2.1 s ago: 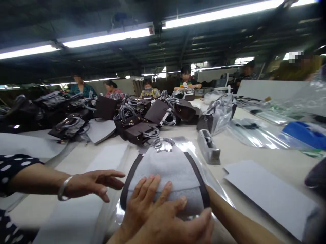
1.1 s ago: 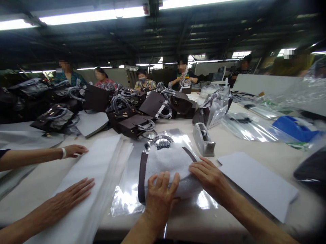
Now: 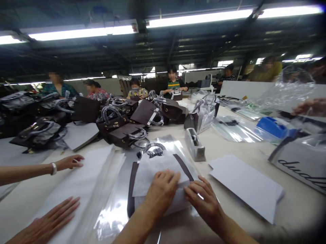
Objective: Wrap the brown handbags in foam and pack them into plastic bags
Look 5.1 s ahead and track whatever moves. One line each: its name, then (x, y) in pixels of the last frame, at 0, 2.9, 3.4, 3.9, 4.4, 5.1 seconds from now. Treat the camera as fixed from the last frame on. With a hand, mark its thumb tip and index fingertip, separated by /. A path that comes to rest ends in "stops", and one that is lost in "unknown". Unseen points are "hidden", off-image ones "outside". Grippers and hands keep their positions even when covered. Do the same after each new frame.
brown handbag wrapped in white foam: (160, 182) hidden (155, 179) (158, 175) stops
piece of clear tape: hidden hidden hidden hidden (201, 148) (201, 160)
right hand: (191, 196)/(186, 191) (84, 104)/(90, 93) (190, 174)/(186, 167) (201, 139)/(201, 140) (204, 146)/(205, 149) (203, 151)/(203, 155)

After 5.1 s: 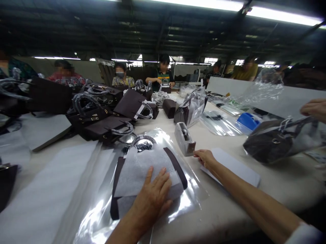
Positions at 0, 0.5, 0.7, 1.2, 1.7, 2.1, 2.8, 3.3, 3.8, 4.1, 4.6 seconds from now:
piece of clear tape: (193, 155) (169, 179) (170, 177) (174, 186) (178, 178) (180, 177) (173, 182) (170, 183) (172, 193) hidden hidden
left hand: (172, 200)/(173, 184) (169, 199)/(173, 184) (168, 201)/(169, 185) (165, 186)/(170, 182) (170, 184)/(174, 181) (171, 192)/(178, 184) (167, 195)/(173, 188) (170, 193)/(172, 180) (167, 197)/(172, 180) (166, 197)/(173, 182) (132, 205)/(114, 193)
right hand: (195, 146)/(194, 151) (170, 179)/(175, 186) (173, 174)/(178, 180) (198, 179)/(197, 187) (204, 161)/(190, 171) (206, 160)/(194, 166) (174, 185)/(179, 192) (173, 190)/(173, 192) (175, 194)/(184, 193) (180, 192)/(184, 179) (146, 199)/(148, 176)

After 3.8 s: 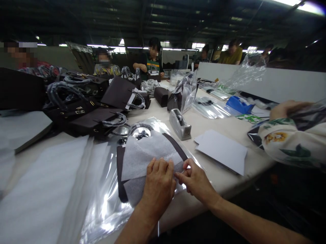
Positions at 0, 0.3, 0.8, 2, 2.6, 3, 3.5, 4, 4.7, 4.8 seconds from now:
brown handbag wrapped in white foam: (150, 163) (149, 162) (152, 163) (151, 164) (152, 166) (150, 164) (150, 164) (147, 165) (142, 166) (143, 166)
piece of clear tape: hidden hidden hidden hidden hidden hidden (189, 133) (187, 133) (134, 179) (134, 181)
left hand: (170, 176)/(173, 161) (169, 176)/(174, 163) (137, 188)/(117, 180) (123, 180)/(122, 175) (126, 183)/(125, 172) (126, 181)/(125, 172) (128, 181)/(126, 172) (128, 186)/(122, 167) (129, 186)/(135, 174) (129, 186)/(136, 174)
right hand: (177, 173)/(185, 170) (183, 169)/(186, 157) (151, 180)/(150, 160) (143, 181)/(123, 184) (153, 143)/(148, 144) (186, 119)/(186, 121) (190, 130)/(190, 132) (188, 135)/(190, 136) (135, 179)/(137, 182) (135, 184)/(138, 183)

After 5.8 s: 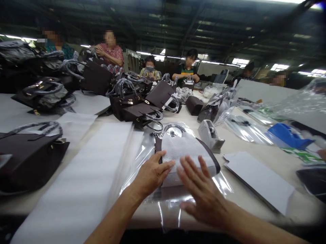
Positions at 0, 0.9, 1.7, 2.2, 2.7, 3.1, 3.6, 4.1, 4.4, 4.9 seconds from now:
brown handbag wrapped in white foam: (184, 157) (191, 156) hidden hidden (189, 112) (188, 123) (159, 121) (131, 127) (137, 130) (137, 130)
clear plastic bag with black logo: (176, 166) (176, 166) (176, 166) (176, 166) (176, 166) (177, 175) (167, 171) (170, 167) (171, 167) (179, 164)
left hand: (168, 170)/(175, 165) (197, 173)/(190, 150) (172, 218)/(167, 195) (184, 223)/(181, 202) (174, 182)/(174, 182) (189, 193)/(188, 194) (191, 197)/(191, 187) (190, 186)/(190, 189) (187, 176)/(186, 182) (187, 182)/(190, 178)
right hand: (177, 216)/(173, 182) (193, 126)/(191, 119) unknown

